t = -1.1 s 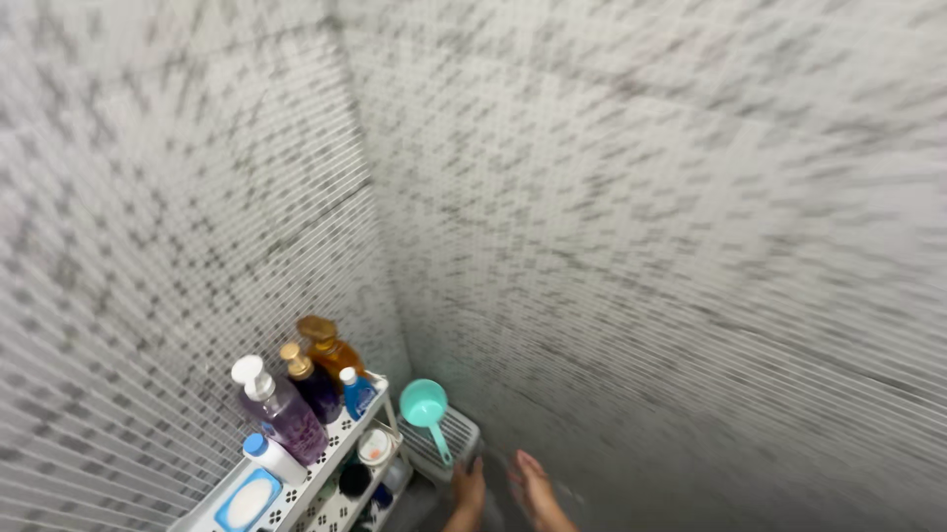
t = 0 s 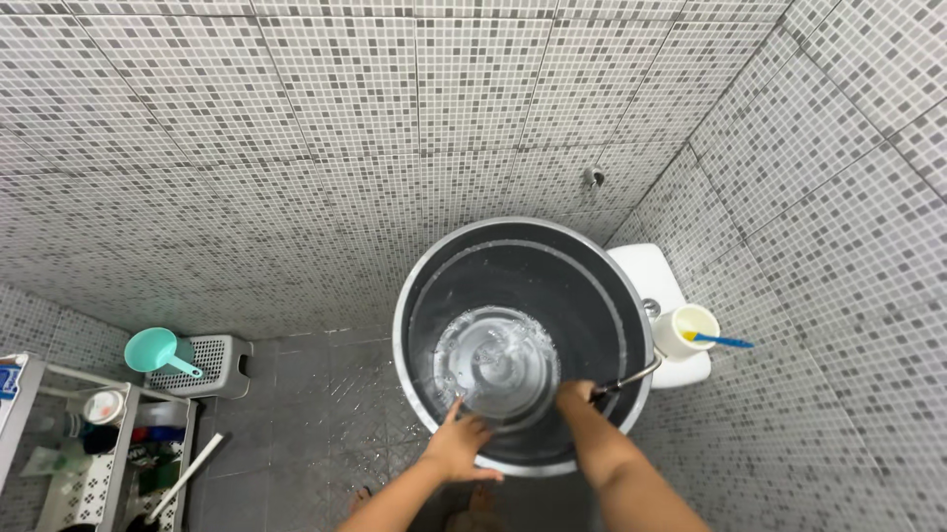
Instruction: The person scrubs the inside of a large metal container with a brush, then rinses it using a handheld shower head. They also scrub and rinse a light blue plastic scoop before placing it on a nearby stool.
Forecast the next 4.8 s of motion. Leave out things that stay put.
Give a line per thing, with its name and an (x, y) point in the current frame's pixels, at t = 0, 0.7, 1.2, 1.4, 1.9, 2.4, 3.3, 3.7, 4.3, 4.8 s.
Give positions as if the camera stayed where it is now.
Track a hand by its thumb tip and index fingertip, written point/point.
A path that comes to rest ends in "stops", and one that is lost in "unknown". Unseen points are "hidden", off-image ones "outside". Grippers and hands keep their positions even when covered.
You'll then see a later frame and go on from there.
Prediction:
chrome handheld shower sprayer: (595, 393) (729, 410) (569, 458) (556, 468) (572, 435) (589, 355) (607, 373) (641, 409) (633, 420) (612, 395)
left hand: (498, 482)/(488, 430) (454, 454)/(445, 413) (510, 456)/(506, 428) (529, 461)/(528, 439) (530, 441)/(528, 427) (482, 352)/(482, 343) (523, 344)/(527, 334) (551, 349)/(557, 341) (585, 380)/(592, 371) (577, 388)/(578, 387)
right hand: (559, 392)/(557, 379) (719, 393)/(746, 395) (551, 456)/(564, 445) (541, 467)/(559, 457) (556, 440)/(566, 420) (573, 358)/(586, 338) (593, 369)/(606, 354) (629, 406)/(646, 392) (621, 430)/(633, 409) (594, 403)/(585, 390)

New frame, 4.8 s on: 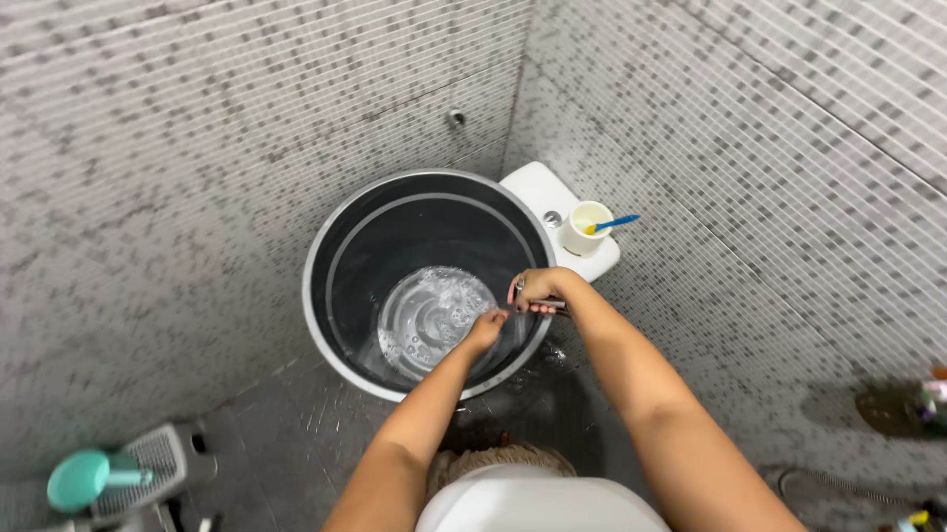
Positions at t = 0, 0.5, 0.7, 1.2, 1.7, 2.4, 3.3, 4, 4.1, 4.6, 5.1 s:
chrome handheld shower sprayer: (536, 300) (520, 313) (527, 275) (545, 283) (485, 331) (458, 313) (428, 334) (434, 328) (443, 318) (452, 329) (466, 365)
left hand: (510, 309)/(513, 308) (506, 346)/(495, 354) (526, 329)/(521, 343) (537, 305)/(544, 319) (472, 379)/(459, 379) (380, 339)/(353, 315) (368, 319)/(338, 302) (371, 322)/(348, 307) (372, 323)/(350, 308) (338, 324)/(322, 318) (366, 362)/(344, 364)
right hand: (524, 314)/(513, 306) (511, 328)/(496, 322) (535, 290)/(524, 284) (542, 290)/(538, 275) (470, 333)/(461, 324) (450, 319)/(444, 300) (415, 342)/(416, 322) (423, 330)/(429, 310) (428, 323)/(436, 303) (438, 335)/(444, 314) (453, 375)/(452, 352)

